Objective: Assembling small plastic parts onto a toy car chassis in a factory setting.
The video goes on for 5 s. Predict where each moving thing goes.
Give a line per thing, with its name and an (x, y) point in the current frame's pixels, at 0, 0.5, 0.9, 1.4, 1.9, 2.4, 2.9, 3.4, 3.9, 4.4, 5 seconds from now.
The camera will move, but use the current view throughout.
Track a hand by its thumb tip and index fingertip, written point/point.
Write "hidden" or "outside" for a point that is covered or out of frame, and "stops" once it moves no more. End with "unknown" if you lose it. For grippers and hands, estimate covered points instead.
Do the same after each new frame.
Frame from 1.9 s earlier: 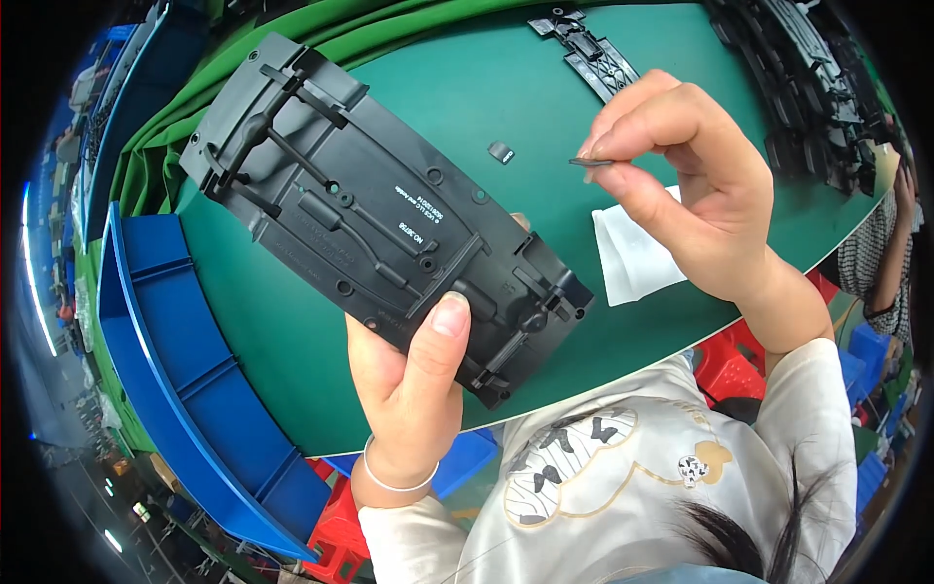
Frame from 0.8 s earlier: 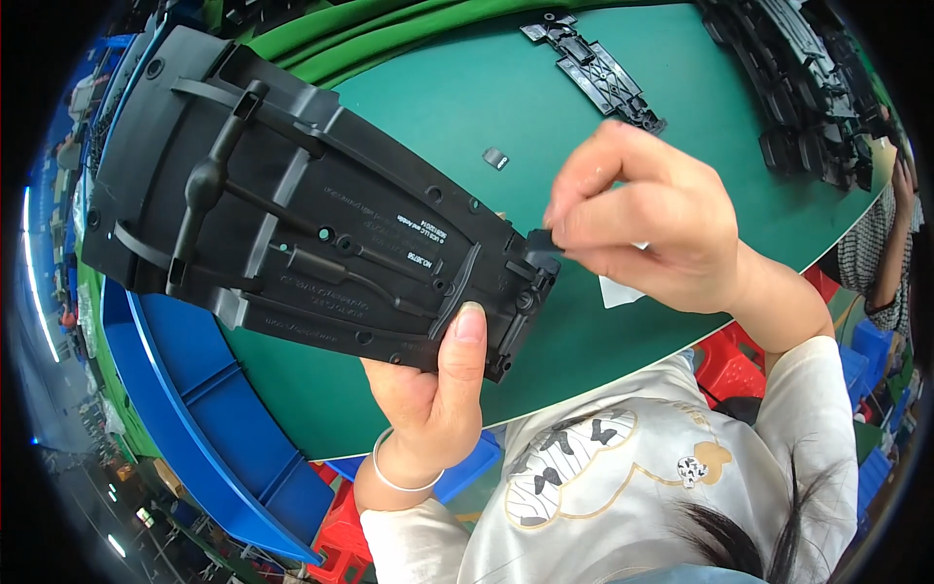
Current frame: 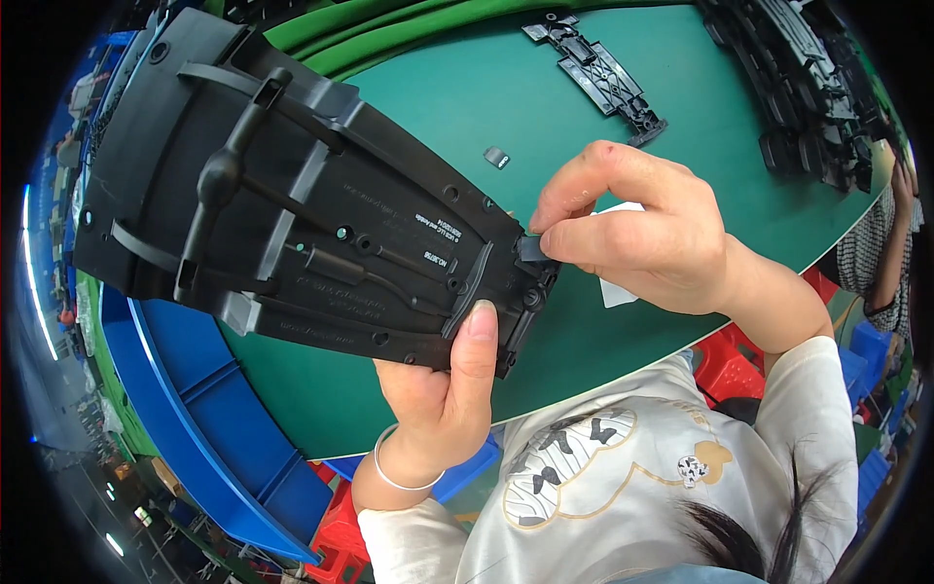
black toy car chassis: (340, 218) (356, 215) (356, 211) (362, 208) (353, 220) (349, 254) (366, 251) (370, 244) (389, 227) (367, 204) (366, 209)
small black plastic tab: (531, 250) (580, 191) (592, 214) (582, 209) (579, 141) (463, 104) stops
small black plastic tab: (496, 158) (496, 158) (496, 158) (496, 158) (496, 158) (496, 158) (555, 193) (539, 201) (642, 255) (607, 257) hidden
right hand: (568, 245)/(555, 242) (585, 209)/(595, 161) (599, 218)/(614, 209) (593, 206)/(602, 188) (578, 155)/(559, 159) (585, 106)/(568, 95) (575, 166)/(574, 157) (552, 183)/(553, 170) (658, 235)/(650, 225) (631, 243)/(625, 236) (631, 244)/(625, 236)

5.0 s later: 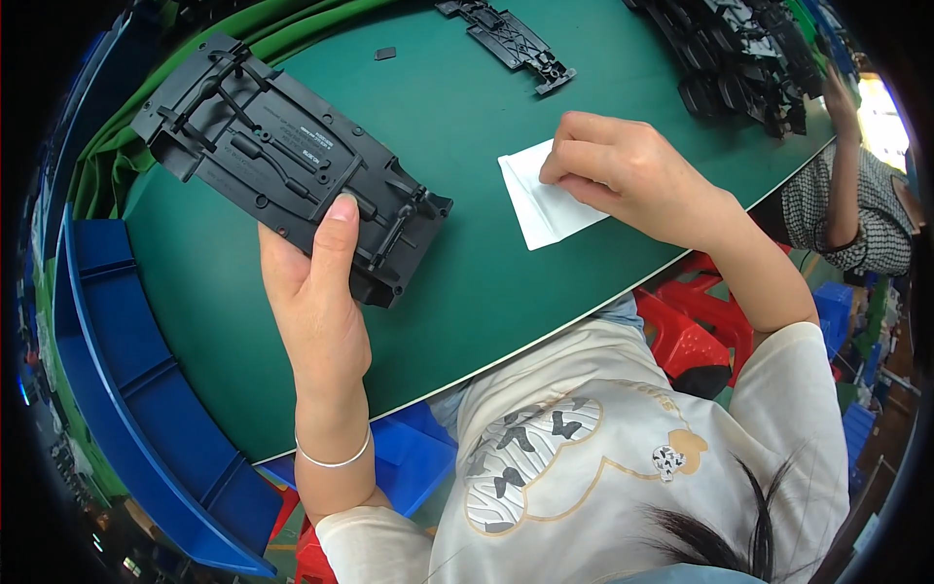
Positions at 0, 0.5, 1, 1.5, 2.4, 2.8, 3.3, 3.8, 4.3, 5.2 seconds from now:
black toy car chassis: (292, 164) (295, 163) (297, 165) (316, 164) (337, 163) (336, 158) (333, 157) (287, 142) (279, 159) (283, 154)
small black plastic tab: hidden hidden hidden (579, 116) (547, 140) (547, 185) (515, 175) (469, 164) (454, 178) (453, 181)
left hand: (340, 197)/(319, 157) (342, 197)/(325, 158) (344, 196)/(325, 161) (360, 218)/(342, 172) (366, 213)/(362, 171) (372, 211)/(357, 164) (366, 211)/(362, 164) (405, 236)/(379, 186) (416, 247)/(402, 215) (419, 247)/(409, 222)
right hand: (574, 182)/(566, 172) (577, 187)/(565, 177) (580, 189)/(570, 178) (586, 133)/(563, 122) (574, 156)/(575, 146) (576, 193)/(569, 181) (585, 189)/(577, 177) (505, 198)/(507, 179) (494, 199)/(492, 188) (493, 205)/(482, 196)

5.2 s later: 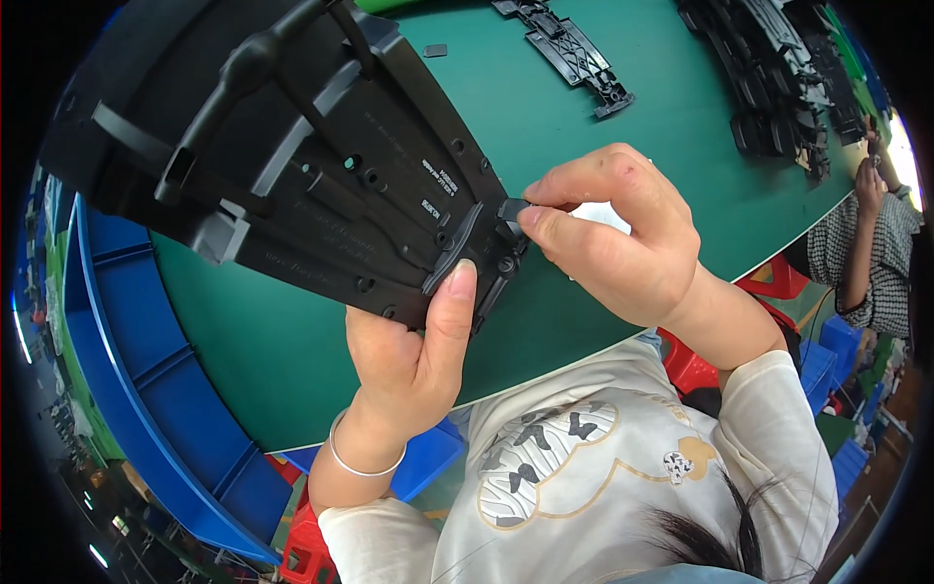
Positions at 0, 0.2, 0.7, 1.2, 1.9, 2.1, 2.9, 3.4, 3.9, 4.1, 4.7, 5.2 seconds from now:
black toy car chassis: (321, 158) (318, 161) (320, 169) (319, 167) (318, 176) (321, 179) (309, 167) (312, 165) (324, 162) stops
small black plastic tab: (512, 210) (509, 210) (508, 209) (507, 204) (503, 207) (501, 204) (509, 171) (539, 152) (544, 151) (535, 175) (514, 191) (509, 193)
left hand: (467, 272)/(459, 245) (466, 273)/(466, 250) (474, 275)/(469, 250) (472, 269)/(470, 251) (472, 271)/(465, 252) (473, 273)/(466, 253) (425, 250)/(381, 197) (428, 255)/(390, 203) (403, 239)/(362, 175) (421, 240)/(370, 175) (444, 260)/(424, 201) (460, 260)/(423, 209)
right hand: (542, 226)/(535, 222) (538, 242)/(534, 228) (536, 238)/(532, 229) (533, 234)/(531, 226) (529, 234)/(526, 226) (527, 233)/(524, 224) (536, 203)/(524, 154) (568, 159)/(551, 147) (576, 144)/(556, 148) (555, 167)/(546, 153) (534, 205)/(537, 182) (532, 205)/(539, 193)

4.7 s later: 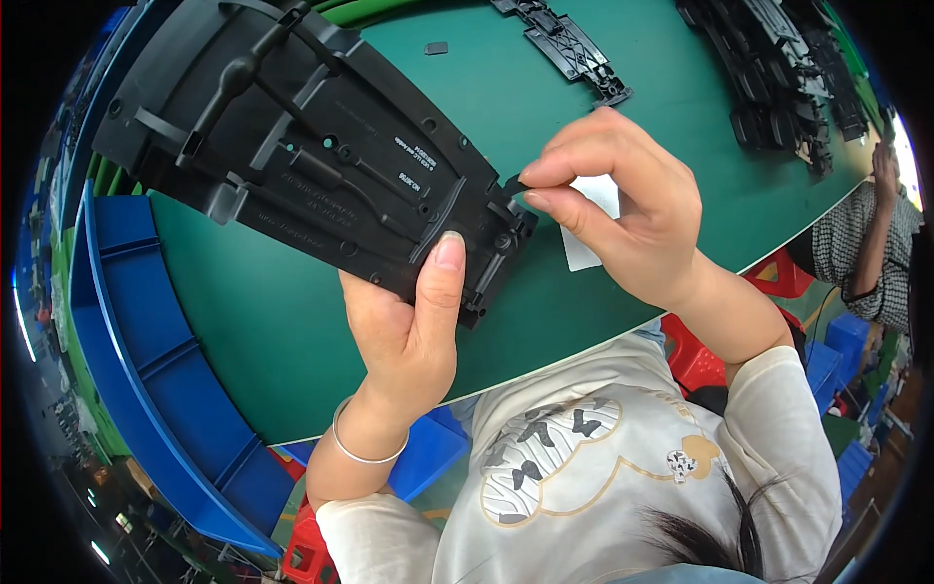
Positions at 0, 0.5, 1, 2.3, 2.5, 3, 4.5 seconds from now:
black toy car chassis: (321, 150) (325, 154) (323, 156) (324, 169) (327, 187) (320, 190) (321, 198)
left hand: (448, 251)/(428, 194) (463, 251)/(427, 202) (471, 252)/(452, 216) (489, 254)/(488, 242) (488, 258)/(484, 244) (488, 261)/(480, 246) (492, 264)/(482, 236)
right hand: (536, 198)/(538, 175) (534, 198)/(540, 185) (539, 201)/(538, 189) (539, 217)/(528, 204) (538, 216)/(527, 202) (536, 212)/(525, 197) (531, 217)/(535, 191)

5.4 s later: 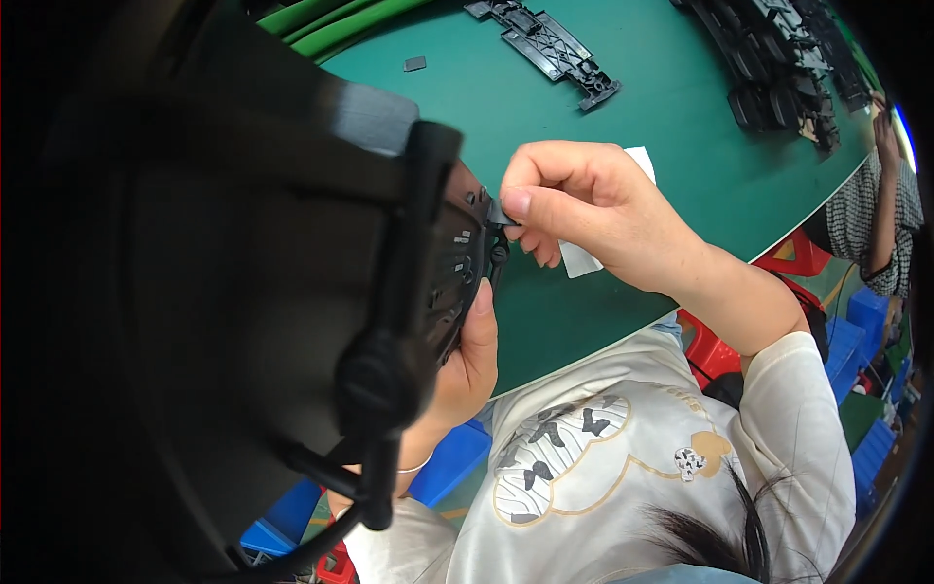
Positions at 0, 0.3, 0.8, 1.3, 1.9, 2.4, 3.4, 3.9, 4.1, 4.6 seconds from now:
black toy car chassis: (285, 285) (285, 270) (270, 274) (267, 281) (285, 269) (274, 270) (316, 181) (427, 215) (430, 215) (309, 218)
small black plastic tab: (498, 215) (492, 214) (479, 207) (482, 212) (491, 211) (491, 202) (496, 188) (497, 196) (495, 199) (350, 166)
left hand: (492, 289)/(479, 247) (493, 285)/(495, 257) (474, 286)/(461, 235) (478, 288)/(468, 253) (490, 287)/(492, 252) (486, 280)/(483, 239) (441, 250)/(393, 189) (408, 241)/(412, 189) (396, 235)/(411, 190) (309, 236)/(308, 196)
right hand: (507, 198)/(517, 233) (499, 201)/(514, 236) (495, 208)/(501, 230) (488, 220)/(497, 246) (495, 220)/(509, 247) (502, 210)/(514, 235) (521, 196)/(530, 176) (528, 187)/(519, 170) (529, 184)/(518, 170) (449, 54)/(448, 40)

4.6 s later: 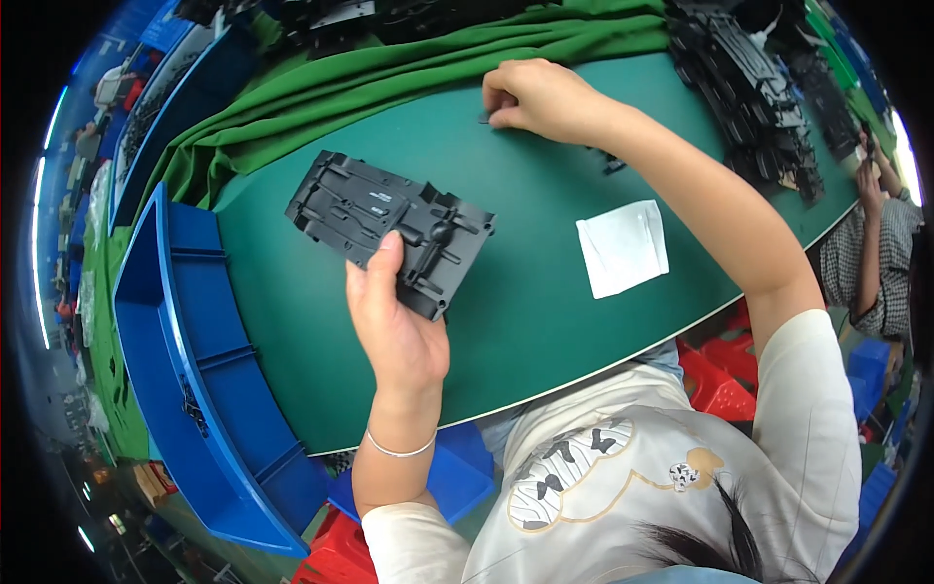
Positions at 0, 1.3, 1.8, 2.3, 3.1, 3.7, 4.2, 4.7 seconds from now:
black toy car chassis: (388, 226) (410, 212) (353, 217) (306, 210) (320, 206) (425, 186) (435, 198) (428, 198)
small black plastic tab: (429, 191) hidden hidden (356, 162) (373, 159) (502, 180) (493, 173) (490, 169)
small black plastic tab: hidden hidden hidden (438, 235) (494, 211) (637, 235) (624, 235) (616, 231)
left hand: (387, 240)/(388, 209) (447, 226)/(424, 200) (378, 221)/(351, 191) (337, 218)/(329, 188) (347, 217)/(333, 185) (455, 222)/(455, 182) (439, 221)/(446, 192) (447, 217)/(448, 189)
right hand: (500, 118)/(501, 105) (387, 63)/(402, 65) (354, 102)/(351, 97) (450, 232)/(452, 218) (498, 196)/(505, 208) (648, 233)/(633, 223) (638, 237)/(638, 226) (635, 236)/(632, 229)

